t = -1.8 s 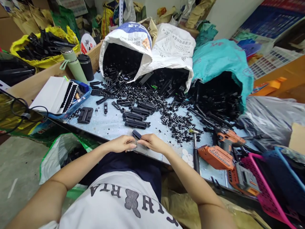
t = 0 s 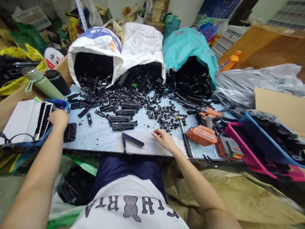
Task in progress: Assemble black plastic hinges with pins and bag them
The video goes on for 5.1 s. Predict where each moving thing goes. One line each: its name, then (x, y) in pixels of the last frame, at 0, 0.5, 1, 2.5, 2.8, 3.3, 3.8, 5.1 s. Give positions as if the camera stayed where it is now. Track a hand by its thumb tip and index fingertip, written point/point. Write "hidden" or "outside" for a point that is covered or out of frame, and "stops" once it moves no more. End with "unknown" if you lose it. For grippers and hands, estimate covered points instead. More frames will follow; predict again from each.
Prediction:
black forked hinge arm: hidden (182, 96) (167, 101) (156, 144) (155, 141) (156, 142) (156, 142) (154, 140)
small hinge pin: hidden hidden hidden hidden hidden (153, 112) (123, 133) (143, 138)
small black-headed pin: hidden hidden hidden hidden hidden hidden (165, 116) (148, 137)
left hand: (68, 111)/(61, 110) (137, 141)/(140, 137) (139, 137)/(138, 130) (142, 149)/(138, 140) (143, 148)/(140, 138) (149, 113)/(152, 113) (124, 131)/(124, 131) (146, 146)/(143, 136)
right hand: (153, 133)/(154, 135) (179, 99)/(179, 98) (164, 107)/(164, 102) (146, 147)/(148, 145) (147, 144)/(149, 142) (161, 128)/(160, 127) (164, 118)/(163, 117) (149, 142)/(147, 134)

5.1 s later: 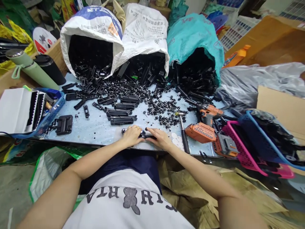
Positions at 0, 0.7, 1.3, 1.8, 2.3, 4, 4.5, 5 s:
black plastic hinge body with folding link: (135, 132) (134, 142) (130, 138) (115, 128) (116, 130) hidden hidden hidden
black forked hinge arm: (152, 135) (151, 142) (139, 141) hidden hidden hidden hidden hidden
orange cordless drill: (206, 122) (206, 122) (206, 122) hidden hidden (128, 82) (124, 89) (120, 99)
left hand: (144, 140)/(141, 130) (138, 140)/(132, 139) (134, 152)/(133, 131) (139, 120)/(132, 111) (137, 104)/(131, 99) (144, 112)/(136, 103) (141, 116)/(132, 107) (138, 127)/(130, 115)
right hand: (147, 137)/(146, 129) (150, 145)/(156, 141) (147, 122)/(152, 115) unknown

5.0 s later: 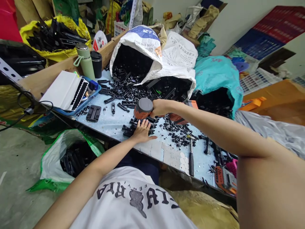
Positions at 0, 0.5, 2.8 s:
orange cordless drill: (158, 110) (152, 119) hidden
left hand: (157, 137)/(150, 123) (157, 138)/(150, 124) (146, 144)/(146, 125)
right hand: (152, 118)/(152, 115) (147, 126)/(147, 123) unknown

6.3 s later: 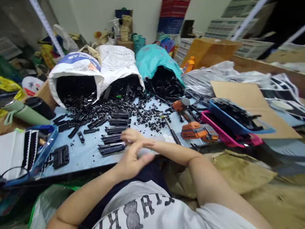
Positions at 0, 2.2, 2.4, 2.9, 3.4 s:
handful of short black hinge links: hidden hidden (58, 131) (69, 120) (84, 128)

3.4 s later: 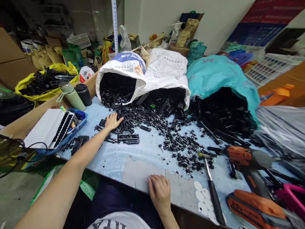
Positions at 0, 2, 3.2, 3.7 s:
teal sack of black parts: (222, 94) (224, 82) stops
handful of long black hinge arms: hidden (219, 115) (197, 121) (188, 127)
left hand: (122, 118)/(116, 114) (123, 125)/(118, 118) (123, 123)/(117, 117) (123, 122)/(118, 117)
right hand: (151, 180)/(149, 179) (264, 86)/(267, 91) (196, 118)/(201, 119) (168, 174)/(166, 164)

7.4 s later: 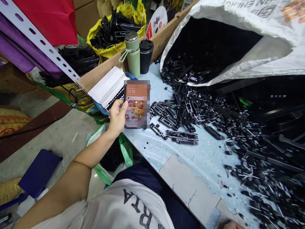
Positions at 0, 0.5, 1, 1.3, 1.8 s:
smartphone: (136, 105) (135, 106) (136, 111) (123, 103) (125, 91)
left hand: (127, 103)/(126, 104) (126, 104)/(125, 105) (127, 109)/(126, 109) (116, 100)/(114, 102) (123, 98)/(122, 96)

